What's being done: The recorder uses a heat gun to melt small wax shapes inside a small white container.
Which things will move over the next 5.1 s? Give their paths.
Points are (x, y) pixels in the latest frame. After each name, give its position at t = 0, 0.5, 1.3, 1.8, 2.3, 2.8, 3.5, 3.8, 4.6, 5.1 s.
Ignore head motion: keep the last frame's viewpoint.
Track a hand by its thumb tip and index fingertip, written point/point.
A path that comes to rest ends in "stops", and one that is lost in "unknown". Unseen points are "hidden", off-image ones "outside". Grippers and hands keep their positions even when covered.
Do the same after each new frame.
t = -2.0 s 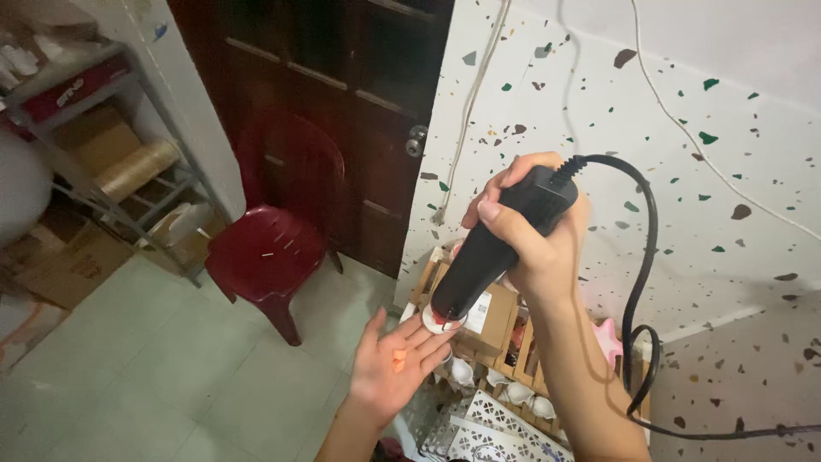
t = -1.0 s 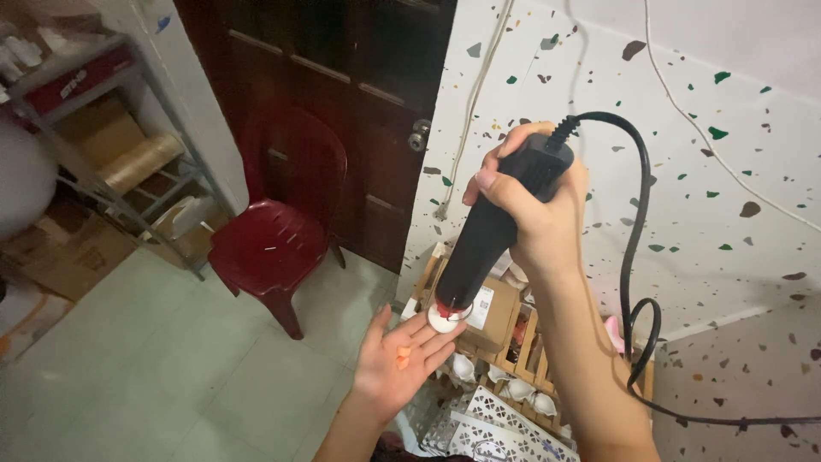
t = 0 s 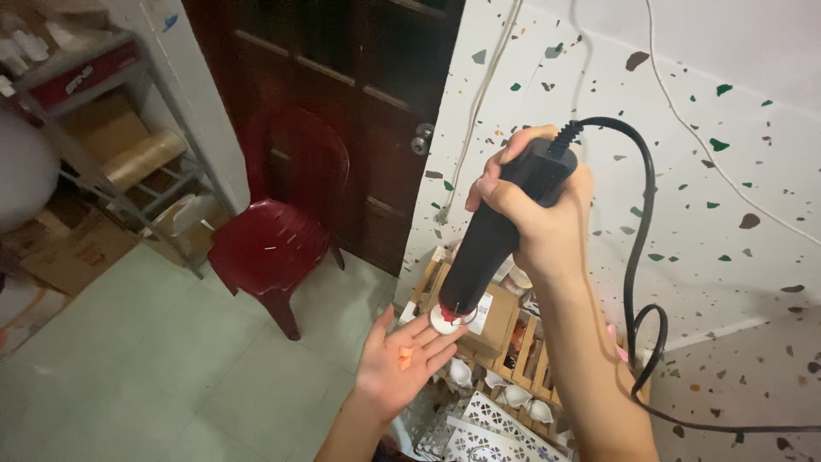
black heat gun: (499, 223) (482, 210) (483, 206) (481, 207) (473, 211) (474, 211) (473, 210) (475, 209) (580, 376) (548, 343)
white tealight candle: (445, 321) (443, 318) (438, 317) (436, 319) (432, 320) (431, 318) (429, 317) (430, 317) (453, 307) (470, 301)
small orange wax shape: (405, 363) (402, 360) (397, 360) (395, 361) (391, 363) (389, 363) (388, 363) (390, 363) (412, 348) (429, 343)
small orange wax shape: (405, 352) (403, 349) (399, 348) (395, 351) (393, 353) (390, 351) (388, 352) (390, 351) (415, 339) (431, 333)
left hand: (391, 306)/(450, 307) (387, 303)/(447, 309) (381, 305)/(441, 309) (379, 305)/(441, 308) (377, 306)/(437, 310) (376, 307)/(433, 308) (375, 306)/(432, 309) (375, 305)/(434, 308) (398, 295)/(461, 302) (405, 286)/(475, 294)
right hand: (488, 185)/(509, 159) (469, 172)/(485, 148) (469, 164)/(487, 142) (468, 164)/(484, 141) (461, 169)/(480, 146) (460, 168)/(477, 143) (459, 169)/(477, 144) (460, 164)/(477, 144) (652, 383)/(639, 377) (591, 351)/(590, 347)

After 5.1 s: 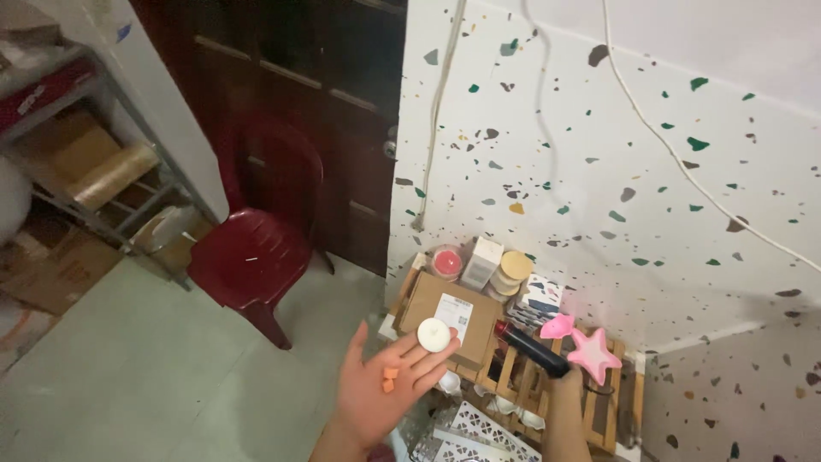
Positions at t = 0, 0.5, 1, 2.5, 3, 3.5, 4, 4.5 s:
black heat gun: (539, 353) (542, 356) (533, 373) stops
white tealight candle: (434, 335) (430, 320) (415, 321) (393, 328) (403, 340) (404, 342) (401, 343) (401, 334)
small orange wax shape: (389, 385) (391, 376) (385, 380) (371, 403) (418, 337) (415, 341) (413, 341) (407, 333)
small orange wax shape: (390, 373) (392, 364) (384, 368) (363, 379) (369, 390) (370, 390) (369, 393) (370, 384)
left hand: (362, 321)/(439, 326) (360, 316)/(435, 311) (354, 332)/(417, 319) (315, 339)/(390, 320) (338, 343)/(408, 333) (338, 344)/(409, 334) (335, 346)/(406, 335) (330, 342)/(400, 331)
right hand: (583, 360)/(583, 355) (560, 359)/(572, 354) (467, 367)/(470, 359) (377, 418)/(390, 381) (415, 348)/(443, 310) (419, 337)/(430, 310) (416, 337)/(427, 313) (389, 384)/(396, 370)

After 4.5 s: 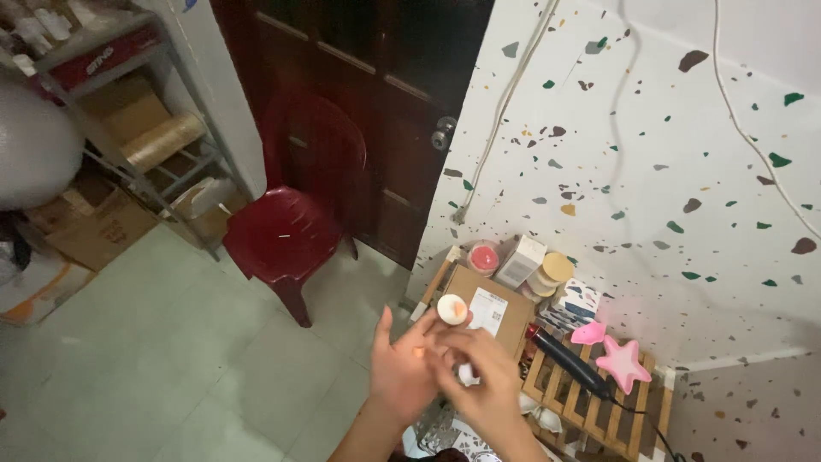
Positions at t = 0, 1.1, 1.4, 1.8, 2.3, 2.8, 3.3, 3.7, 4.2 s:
white tealight candle: (452, 308) (450, 311) (450, 313) (449, 314) (449, 316) (437, 310) (402, 320) (317, 353) outside
small orange wax shape: (458, 308) hidden hidden hidden hidden (443, 311) (406, 323) (252, 391) outside
small orange wax shape: (419, 352) hidden hidden hidden hidden (434, 313) (397, 325) (244, 396) outside
left hand: (384, 309)/(450, 306) (387, 316)/(451, 308) (388, 315)/(455, 308) (389, 315)/(457, 306) (391, 318)/(459, 308) (390, 319)/(440, 299) (355, 342)/(400, 312) (272, 384)/(330, 337) outside
right hand: (443, 351)/(452, 338) (452, 330)/(452, 318) (452, 331)/(450, 319) (449, 327)/(451, 318) (453, 331)/(452, 321) (447, 338)/(452, 306) (413, 349)/(409, 319) (335, 387)/(312, 357) outside

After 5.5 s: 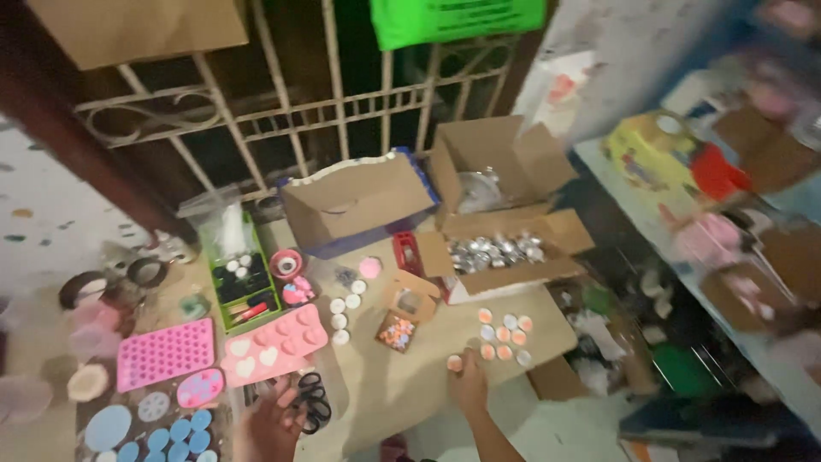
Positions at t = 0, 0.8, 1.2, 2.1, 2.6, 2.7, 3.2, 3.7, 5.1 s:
white tealight candle: (454, 363) (455, 335) stops
small orange wax shape: (457, 364) (465, 337) hidden hidden hidden hidden hidden hidden hidden
small orange wax shape: (452, 364) (461, 338) hidden hidden hidden hidden hidden hidden hidden
small cardboard box of wax shapes: (398, 331) (385, 342) (386, 304) (385, 315) (383, 315) (384, 315) (385, 316) (413, 331) (423, 355)
small lavender wax shape: hidden hidden hidden hidden hidden hidden (417, 308) (455, 303) (456, 327)
left hand: (263, 395)/(286, 381) (316, 386)/(316, 372) (359, 316)/(369, 304) (355, 325)/(371, 305) (360, 332)/(368, 307) (362, 333)/(370, 309) (364, 332)/(372, 311) (392, 339)/(398, 330) (405, 362)/(414, 359)
right hand: (450, 363)/(461, 350) (403, 344)/(406, 342) (413, 314)/(426, 323) (425, 328)/(413, 314) (413, 351)/(405, 336) (409, 333)/(408, 319) (422, 318)/(427, 303) (463, 311)/(457, 304) (463, 329)/(461, 320)

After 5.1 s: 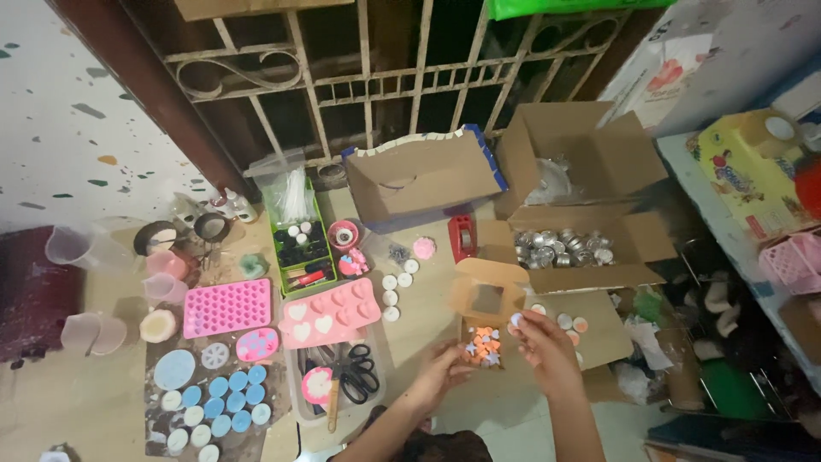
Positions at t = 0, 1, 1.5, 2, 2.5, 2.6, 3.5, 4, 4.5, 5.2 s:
small cardboard box of wax shapes: (482, 344) (482, 310) (483, 313) (485, 317) (483, 328) (489, 340) (479, 363) (452, 357) (452, 349) (452, 349)
small lavender wax shape: (517, 320) (513, 294) (508, 292) (512, 293) hidden hidden hidden (466, 349) (497, 344) (496, 311)
white tealight candle: (390, 298) (390, 298) (390, 298) (390, 298) (390, 298) (390, 298) (390, 298) (390, 298) (398, 293) (409, 287)
left hand: (460, 347)/(466, 344) (444, 313)/(456, 301) (446, 313)/(459, 299) (448, 318)/(460, 300) (466, 331)/(474, 319) (467, 340)/(472, 333) (459, 360)/(464, 362) (442, 363)/(436, 357) (391, 308)/(381, 284) (417, 288)/(404, 287)
right hand: (525, 323)/(522, 313) (523, 300)/(520, 287) (519, 300)/(513, 290) (525, 297)/(524, 286) (478, 337)/(474, 320) (482, 346)/(475, 331) (465, 370)/(465, 359) (466, 356)/(464, 344) (496, 349)/(495, 347) (505, 316)/(499, 310)

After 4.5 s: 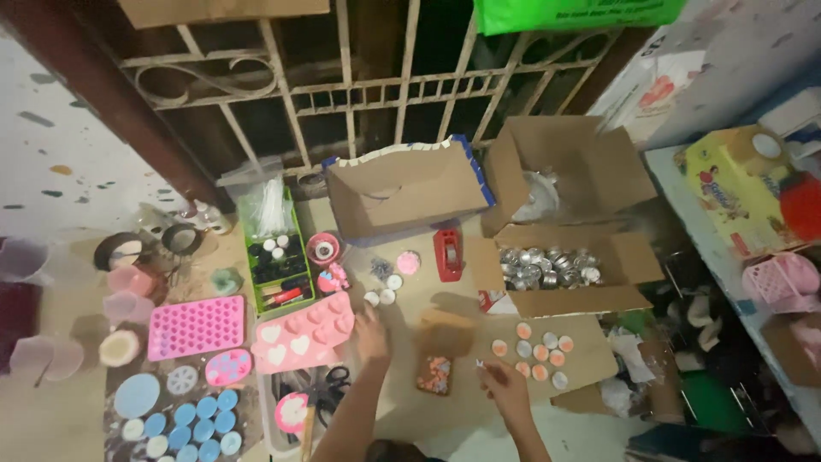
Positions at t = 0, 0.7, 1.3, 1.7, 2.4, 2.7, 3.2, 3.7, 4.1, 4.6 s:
small lavender wax shape: (481, 364) (480, 334) (453, 320) (450, 327) (488, 359) (512, 406) outside outside outside hidden
white tealight candle: (377, 317) (390, 309) (443, 348) (440, 373) outside outside outside hidden hidden hidden
left hand: (372, 323)/(363, 298) (399, 305)/(386, 302) (427, 321)/(436, 301) (426, 328)/(441, 308) (460, 361)/(481, 339) (480, 400)/(512, 390) outside outside outside unknown
right hand: (480, 370)/(478, 367) (489, 339)/(483, 332) (469, 325)/(464, 315) (463, 329)/(459, 318) (482, 393)/(499, 353) (513, 450)/(526, 398) outside outside outside unknown

